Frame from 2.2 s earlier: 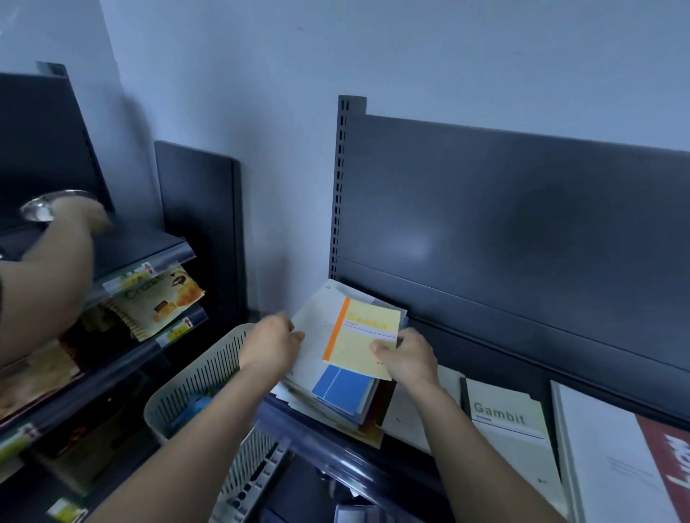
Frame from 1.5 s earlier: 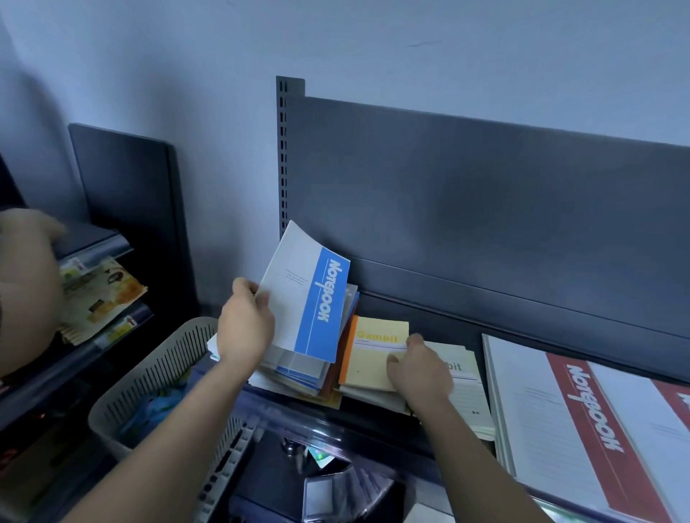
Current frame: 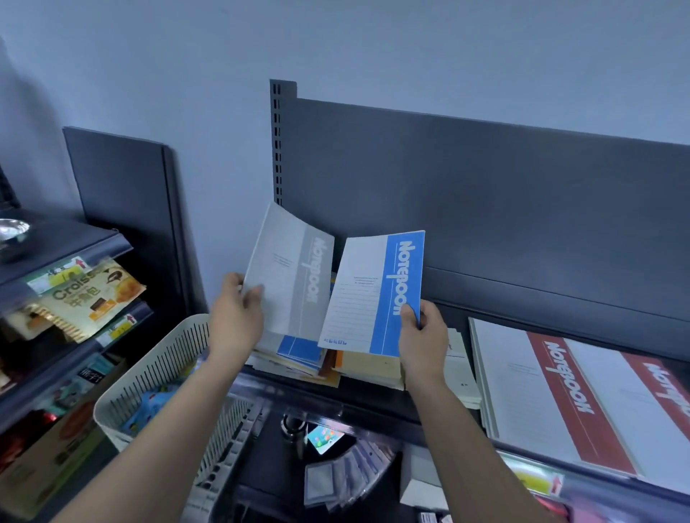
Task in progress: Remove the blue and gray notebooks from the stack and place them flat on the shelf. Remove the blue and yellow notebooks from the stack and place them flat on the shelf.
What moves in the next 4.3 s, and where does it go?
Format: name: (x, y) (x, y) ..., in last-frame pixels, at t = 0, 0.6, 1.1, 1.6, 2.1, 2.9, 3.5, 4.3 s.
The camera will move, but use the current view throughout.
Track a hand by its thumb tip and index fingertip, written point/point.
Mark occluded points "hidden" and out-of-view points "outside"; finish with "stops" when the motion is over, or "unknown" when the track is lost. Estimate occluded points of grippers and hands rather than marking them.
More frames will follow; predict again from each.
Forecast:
blue-striped notebook: (374, 293) (566, 362) outside outside outside outside outside outside
gray-striped notebook: (290, 274) (451, 333) outside outside outside outside outside outside
left hand: (256, 282)/(251, 285) (411, 339)/(407, 338) (665, 423)/(655, 419) outside outside outside outside outside/(493, 506)
right hand: (409, 306)/(401, 310) (628, 389)/(616, 397) outside outside outside outside outside (605, 480)/(576, 442)

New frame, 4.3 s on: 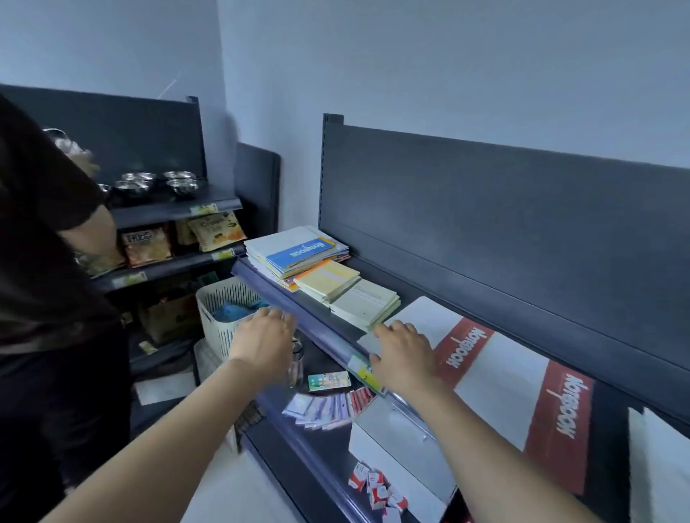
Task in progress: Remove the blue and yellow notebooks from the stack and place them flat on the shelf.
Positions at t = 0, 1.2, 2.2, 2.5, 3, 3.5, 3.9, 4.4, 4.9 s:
blue-striped notebook: (291, 248) (291, 248) (314, 217) (318, 222) (337, 237) (416, 295) (550, 398) outside outside
yellow-striped notebook: hidden (317, 231) (317, 231) (282, 237) (312, 227) (384, 279) (482, 345) (643, 429) (668, 481)
left hand: (291, 334)/(290, 317) (277, 245)/(265, 237) (280, 247)/(270, 242) (269, 228)/(265, 233) (285, 215)/(285, 222) (342, 257)/(341, 266) (425, 311)/(425, 321) (583, 378)/(585, 388) (647, 432)/(646, 441)
right hand: (373, 347)/(376, 329) (282, 250)/(310, 252) (334, 230)/(331, 230) (339, 235)/(335, 235) (359, 255)/(356, 256) (454, 324)/(444, 323) (622, 457)/(601, 447) outside outside

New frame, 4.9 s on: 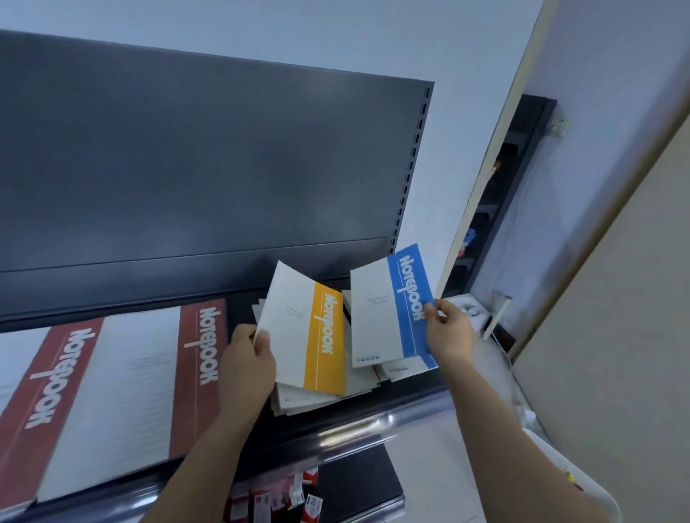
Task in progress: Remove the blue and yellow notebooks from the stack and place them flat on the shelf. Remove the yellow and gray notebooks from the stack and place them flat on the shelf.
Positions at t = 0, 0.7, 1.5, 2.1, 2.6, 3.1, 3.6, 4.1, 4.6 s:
blue-striped notebook: (391, 308) (395, 332) (408, 335) stops
yellow-striped notebook: (303, 330) (289, 346) (299, 323) (299, 323) hidden hidden hidden hidden hidden
left hand: (259, 330)/(263, 336) (316, 365)/(277, 364) outside/(18, 510) unknown
right hand: (430, 301)/(424, 302) (426, 326)/(432, 320) (221, 404)/(213, 366) outside outside outside outside outside outside

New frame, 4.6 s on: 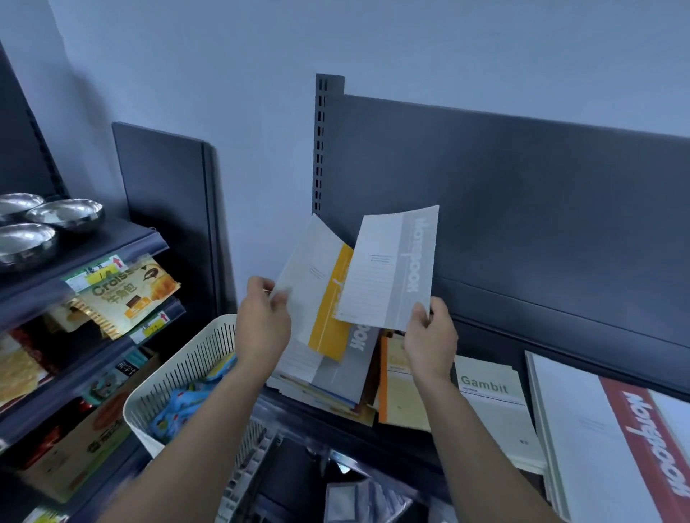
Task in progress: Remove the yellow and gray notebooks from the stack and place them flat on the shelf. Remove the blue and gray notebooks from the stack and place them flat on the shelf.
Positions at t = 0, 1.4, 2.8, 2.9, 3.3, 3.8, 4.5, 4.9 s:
gray-striped notebook: (388, 270) outside outside outside outside stops
yellow-striped notebook: (314, 289) outside outside outside outside stops
left hand: (280, 284)/(273, 287) outside outside outside outside outside outside (356, 496)/(324, 473)
right hand: (425, 306)/(417, 316) outside outside outside outside outside outside (428, 451)/(425, 420)

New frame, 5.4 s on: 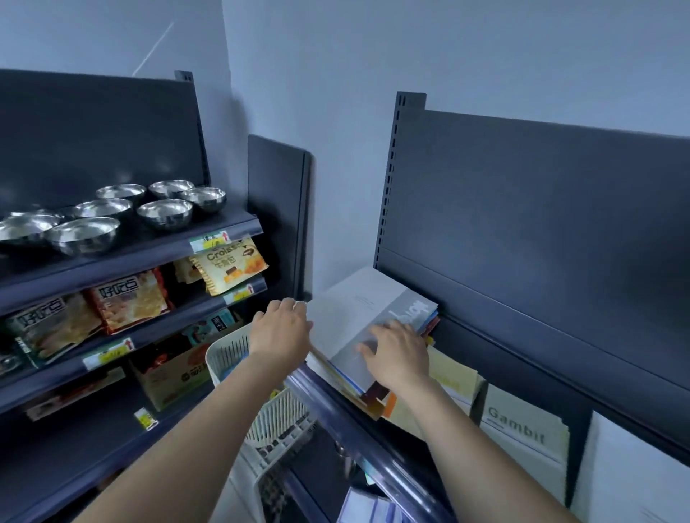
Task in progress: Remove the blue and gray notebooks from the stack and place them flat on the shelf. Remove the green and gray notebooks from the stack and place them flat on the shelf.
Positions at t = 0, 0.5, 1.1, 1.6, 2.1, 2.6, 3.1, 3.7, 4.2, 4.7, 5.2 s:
large gray-striped notebook: (364, 321) (355, 301) (403, 282) (445, 295) (578, 368) outside outside outside outside outside outside
large blue-striped notebook: hidden (332, 334) (332, 334) (335, 281) (411, 288) (658, 491) outside outside outside outside outside
left hand: (311, 316)/(303, 303) (312, 282)/(302, 282) (322, 301)/(313, 300) (317, 278)/(310, 275) (371, 289)/(361, 292) (535, 450)/(515, 446) outside/(625, 513) outside outside outside outside
right hand: (360, 338)/(372, 328) (368, 316)/(394, 297) (437, 308)/(434, 295) (480, 335)/(481, 319) (652, 456)/(652, 435) outside unknown

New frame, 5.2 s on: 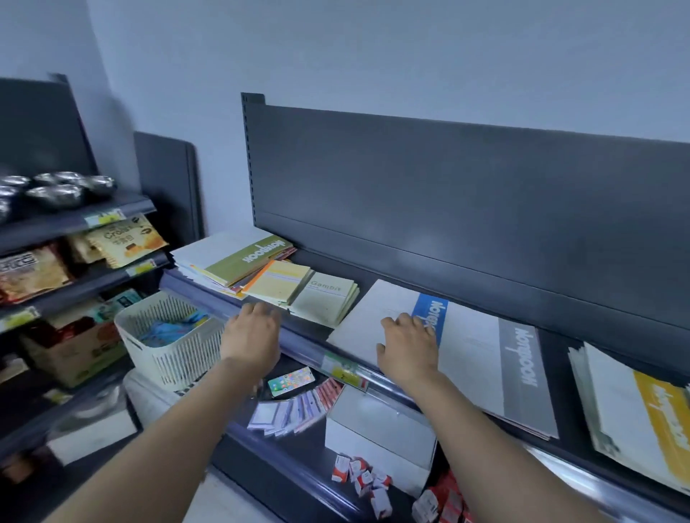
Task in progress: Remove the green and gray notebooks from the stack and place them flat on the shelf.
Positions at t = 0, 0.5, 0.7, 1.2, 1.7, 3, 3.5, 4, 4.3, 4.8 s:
large green-striped notebook: (232, 254) (232, 254) (232, 254) (232, 254) (228, 239) (299, 222) (352, 217) (382, 242) (371, 249) (328, 247)
small yellow Gambit notepad: hidden hidden hidden hidden (218, 268) (221, 223) (269, 257) (312, 285) (312, 288) (305, 297)
left hand: (272, 332)/(275, 315) (173, 296)/(176, 284) (156, 281)/(162, 269) (184, 248)/(182, 246) (188, 225)/(188, 229) (213, 228)/(211, 227) (266, 257)/(262, 257) (306, 295)/(298, 286) (306, 296)/(300, 288) (229, 266)/(225, 257)
right hand: (379, 338)/(385, 320) (263, 297)/(271, 284) (238, 283)/(247, 274) (225, 258)/(236, 259) (236, 241)/(257, 234) (297, 234)/(293, 235) (345, 235)/(345, 236) (385, 261)/(382, 262) (380, 266)/(375, 267) (340, 258)/(333, 255)

